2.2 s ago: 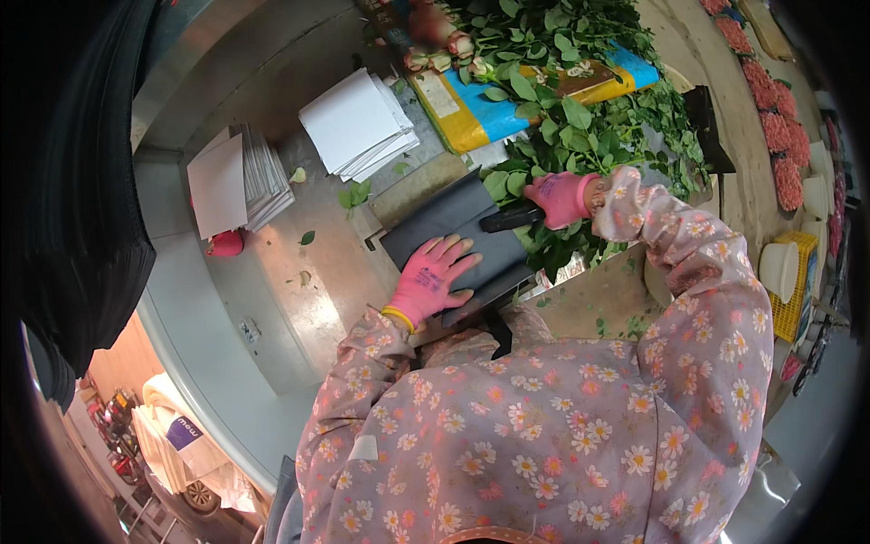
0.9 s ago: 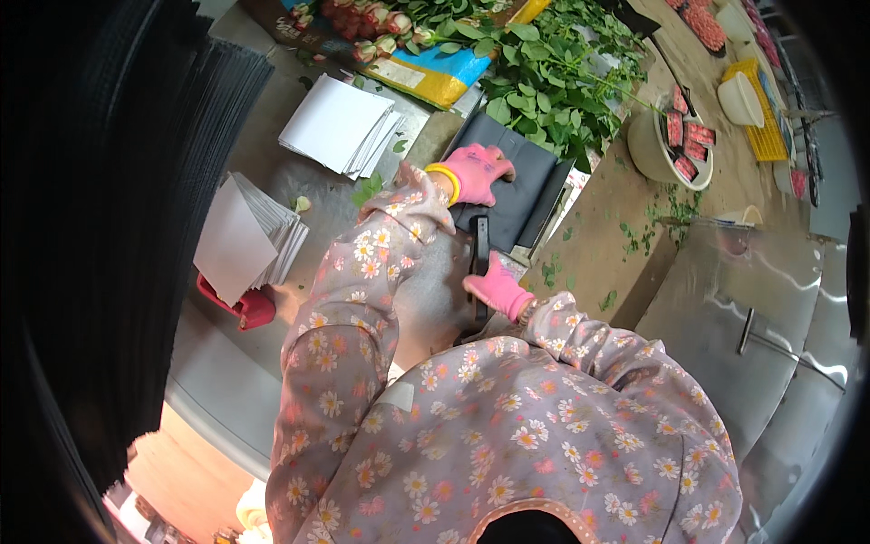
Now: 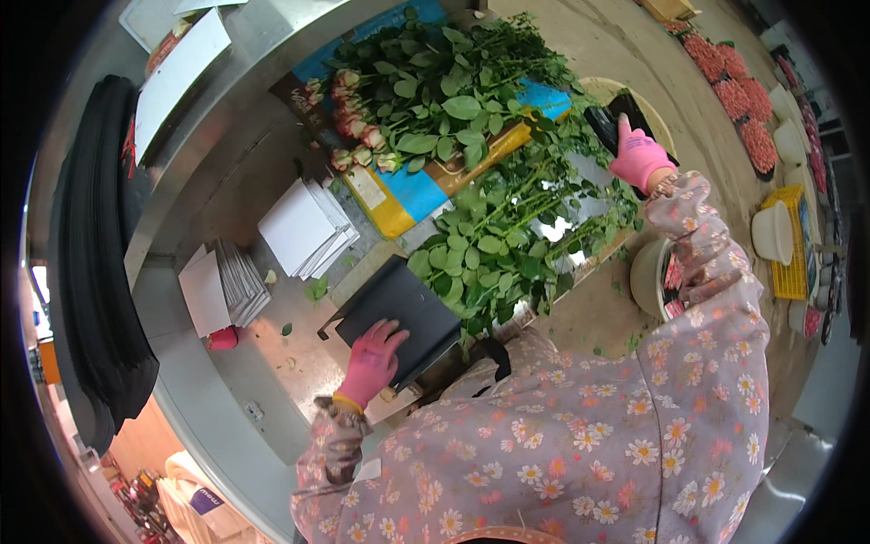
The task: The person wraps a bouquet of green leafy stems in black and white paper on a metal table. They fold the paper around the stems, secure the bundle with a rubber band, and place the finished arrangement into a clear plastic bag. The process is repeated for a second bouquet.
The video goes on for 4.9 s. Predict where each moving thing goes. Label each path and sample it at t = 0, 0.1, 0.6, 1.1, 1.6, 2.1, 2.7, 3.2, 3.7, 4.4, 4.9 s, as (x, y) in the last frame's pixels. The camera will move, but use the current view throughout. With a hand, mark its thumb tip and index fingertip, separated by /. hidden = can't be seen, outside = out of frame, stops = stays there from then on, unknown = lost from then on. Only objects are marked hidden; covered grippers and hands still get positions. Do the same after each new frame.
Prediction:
black plier stapler: (605, 129) (604, 151) (581, 164) (559, 176) (539, 188) (552, 192) (552, 209) (532, 185) (603, 262) (610, 259) (571, 267)
rose bouquet wrapped in black paper: (449, 279) (453, 275) (477, 259) (586, 200) (565, 230) (576, 233) (574, 240) (567, 224) (539, 196) (531, 206) (523, 209)
left hand: (391, 354)/(402, 332) (387, 359)/(378, 335) (362, 362)/(351, 335) (480, 281)/(472, 276) (513, 219)/(493, 210) (534, 241)/(523, 239) (534, 235)/(522, 230) (525, 215)/(513, 205) (530, 236)/(530, 242) (518, 249)/(513, 249) (514, 254)/(514, 259)
right hand: (615, 168)/(625, 128) (622, 185)/(626, 156) (501, 319)/(505, 314) (624, 272)/(624, 267) (567, 193)/(547, 173) (584, 189)/(551, 173) (571, 180)/(541, 184) (542, 159)/(526, 160) (615, 243)/(611, 235) (592, 264)/(594, 265) (578, 278)/(567, 266)

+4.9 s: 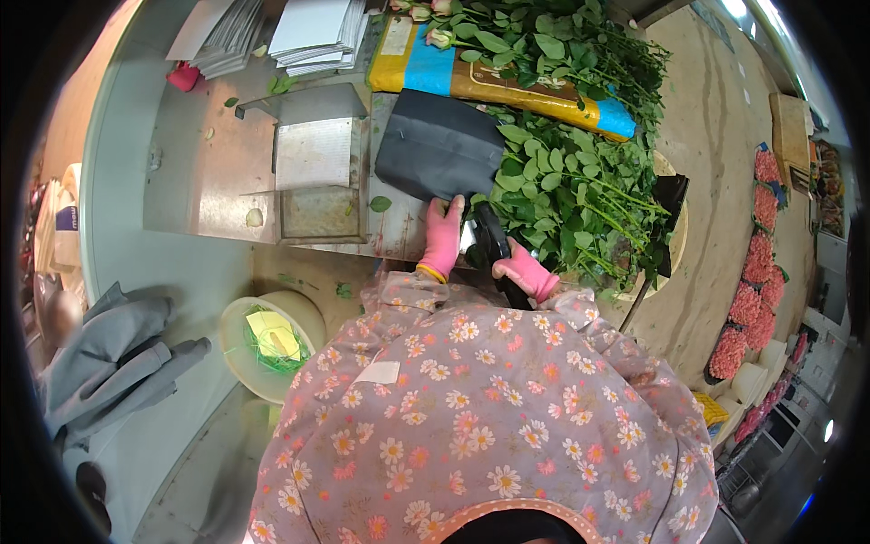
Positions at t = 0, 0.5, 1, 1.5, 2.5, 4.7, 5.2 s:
black plier stapler: (498, 252) (493, 246) (351, 262) (238, 175) stops
rose bouquet wrapped in black paper: (503, 160) (508, 163) (506, 179) (506, 179) (523, 174) (531, 168) (503, 163)
black long-handled stem cutter blade: (667, 218) (667, 218) (667, 218) (667, 218) (667, 218) (725, 215) (612, 219)
left hand: (460, 197)/(457, 203) (465, 204)/(454, 204) (318, 241)/(324, 230) (290, 270)/(287, 245) (596, 256)/(622, 226) (629, 227)/(631, 220) (615, 207)/(613, 192)
right hand: (495, 270)/(496, 253) (483, 257)/(493, 245) (373, 292)/(382, 265) (292, 255)/(286, 238) (589, 294)/(599, 275) (844, 321)/(848, 304) (574, 362)/(585, 357)

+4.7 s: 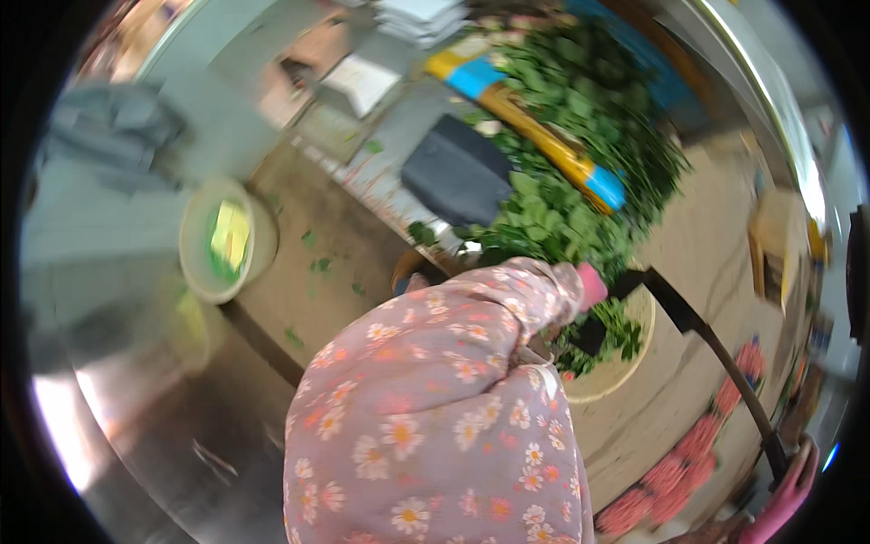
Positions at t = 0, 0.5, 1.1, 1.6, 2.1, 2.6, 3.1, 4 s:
rose bouquet wrapped in black paper: (510, 211) (482, 186) (475, 197) (483, 192) (516, 206) (514, 198) (466, 206) (492, 201)
black long-handled stem cutter blade: (680, 306) (570, 297) (572, 293) (573, 288) (638, 286) stops
yellow rubber band: hidden hidden hidden hidden hidden (768, 226) (764, 252) hidden
left hand: (577, 300)/(583, 295) (569, 271)/(574, 257) (568, 271)/(571, 255) (572, 273)/(576, 255) (588, 309)/(606, 284) (581, 310)/(617, 283) (550, 268)/(584, 214) (547, 319)/(569, 301)
right hand: (800, 442)/(809, 425) (467, 414)/(482, 417) (487, 401)/(497, 401) (475, 405)/(486, 404) (705, 344)/(700, 340) (770, 231)/(770, 222) (756, 299)/(761, 231) (636, 245)/(618, 261)

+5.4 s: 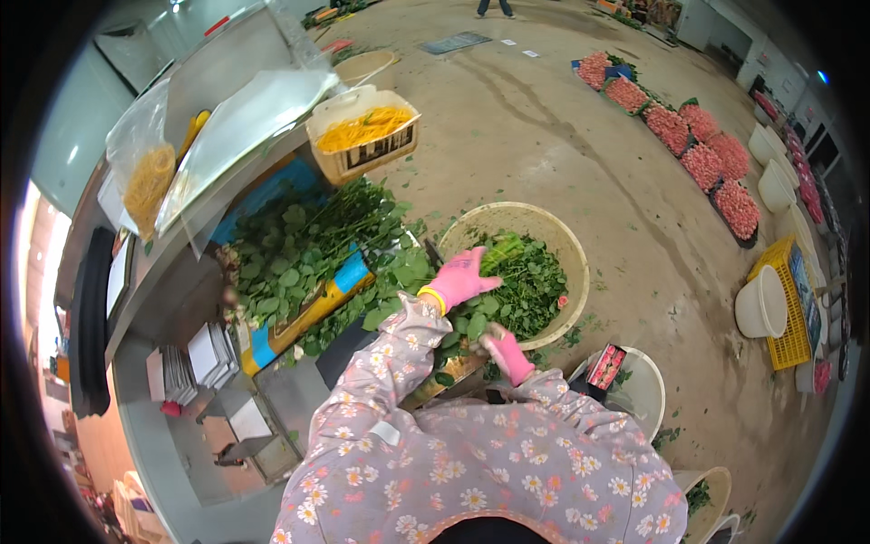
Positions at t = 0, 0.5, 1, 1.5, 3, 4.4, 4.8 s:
rose bouquet wrapped in black paper: (428, 313) (412, 331) (472, 329) (504, 284) (230, 323) (669, 421) (636, 427)
clear plastic bouquet sleeve: (245, 136) (245, 136) (245, 136) (255, 112) (252, 237) hidden hidden
left hand: (496, 282)/(481, 251) (374, 389)/(367, 359) (303, 206)/(289, 200) (238, 130)/(238, 126) (311, 360)/(330, 340) (650, 416)/(657, 410) (492, 464)/(482, 454)
right hand: (482, 339)/(476, 330) (463, 336)/(466, 325) (454, 348)/(465, 327) (458, 312)/(484, 264) (308, 322)/(340, 251) (644, 433)/(640, 427) (461, 427)/(443, 428)

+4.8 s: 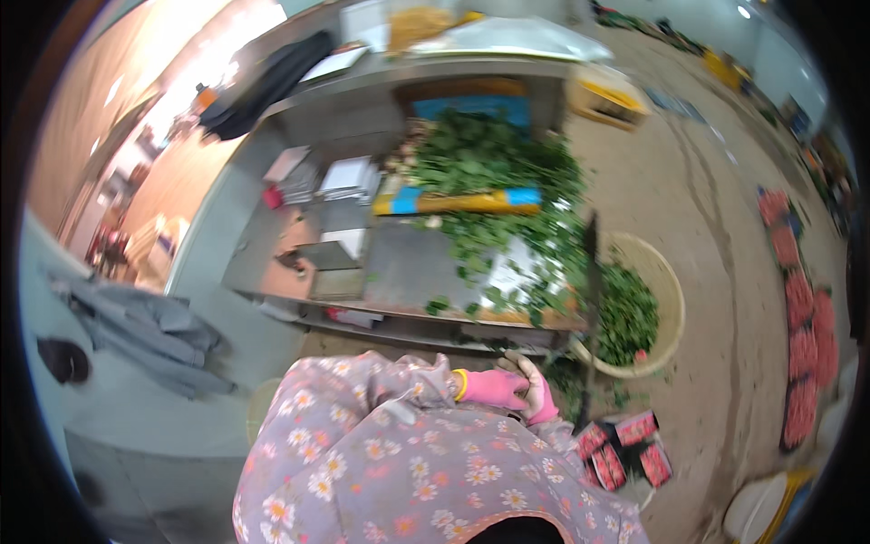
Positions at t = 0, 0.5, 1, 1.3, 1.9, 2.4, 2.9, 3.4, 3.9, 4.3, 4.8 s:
black wrapping paper sheet: (265, 79) (265, 79) (252, 142) (338, 194) (364, 267) (354, 265) (359, 255) (346, 259) (322, 233) (336, 223) (331, 218)
white paper sheet: hidden hidden hidden hidden (370, 191) (369, 177) (359, 256) (357, 270) (334, 260) (339, 253) (335, 250)
single pink rose with leafy stem: hidden hidden hidden hidden hidden hidden hidden hidden (427, 172) (429, 170) (374, 164)
left hand: (526, 408)/(521, 397) (335, 316)/(342, 309) (195, 223)/(181, 209) (314, 231)/(326, 231) (358, 285)/(370, 272) (346, 287)/(357, 264) (343, 266)/(348, 256) (334, 288)/(328, 291) (351, 254)/(359, 247) stops
right hand: (526, 360)/(507, 355) (218, 167)/(217, 137) (236, 164)/(226, 152) (299, 240)/(299, 246) (385, 188)/(392, 195) (380, 174)/(389, 180) (372, 265)/(383, 275) (372, 277)/(389, 289) (328, 248)/(327, 242) (418, 186)/(424, 185) (371, 184)/(376, 182)

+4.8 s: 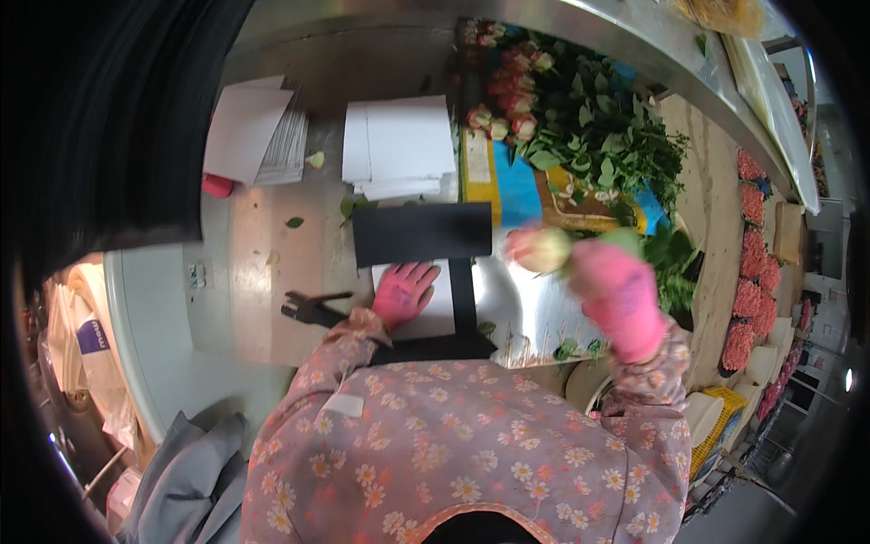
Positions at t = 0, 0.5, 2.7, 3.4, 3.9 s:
single pink rose with leafy stem: (598, 258) (475, 313) (491, 314) (487, 326) (487, 326)
pair of pink roses with leafy stems: hidden hidden (638, 206) (477, 289) (491, 303)
left hand: (431, 290)/(436, 269) (422, 321)/(415, 300) (413, 333)/(408, 315) (415, 324)/(387, 290) (408, 318)/(403, 291)
right hand: (561, 268)/(563, 258) (435, 329)/(428, 318) (582, 241)/(608, 197) (431, 312)/(424, 277) (501, 271)/(502, 263)

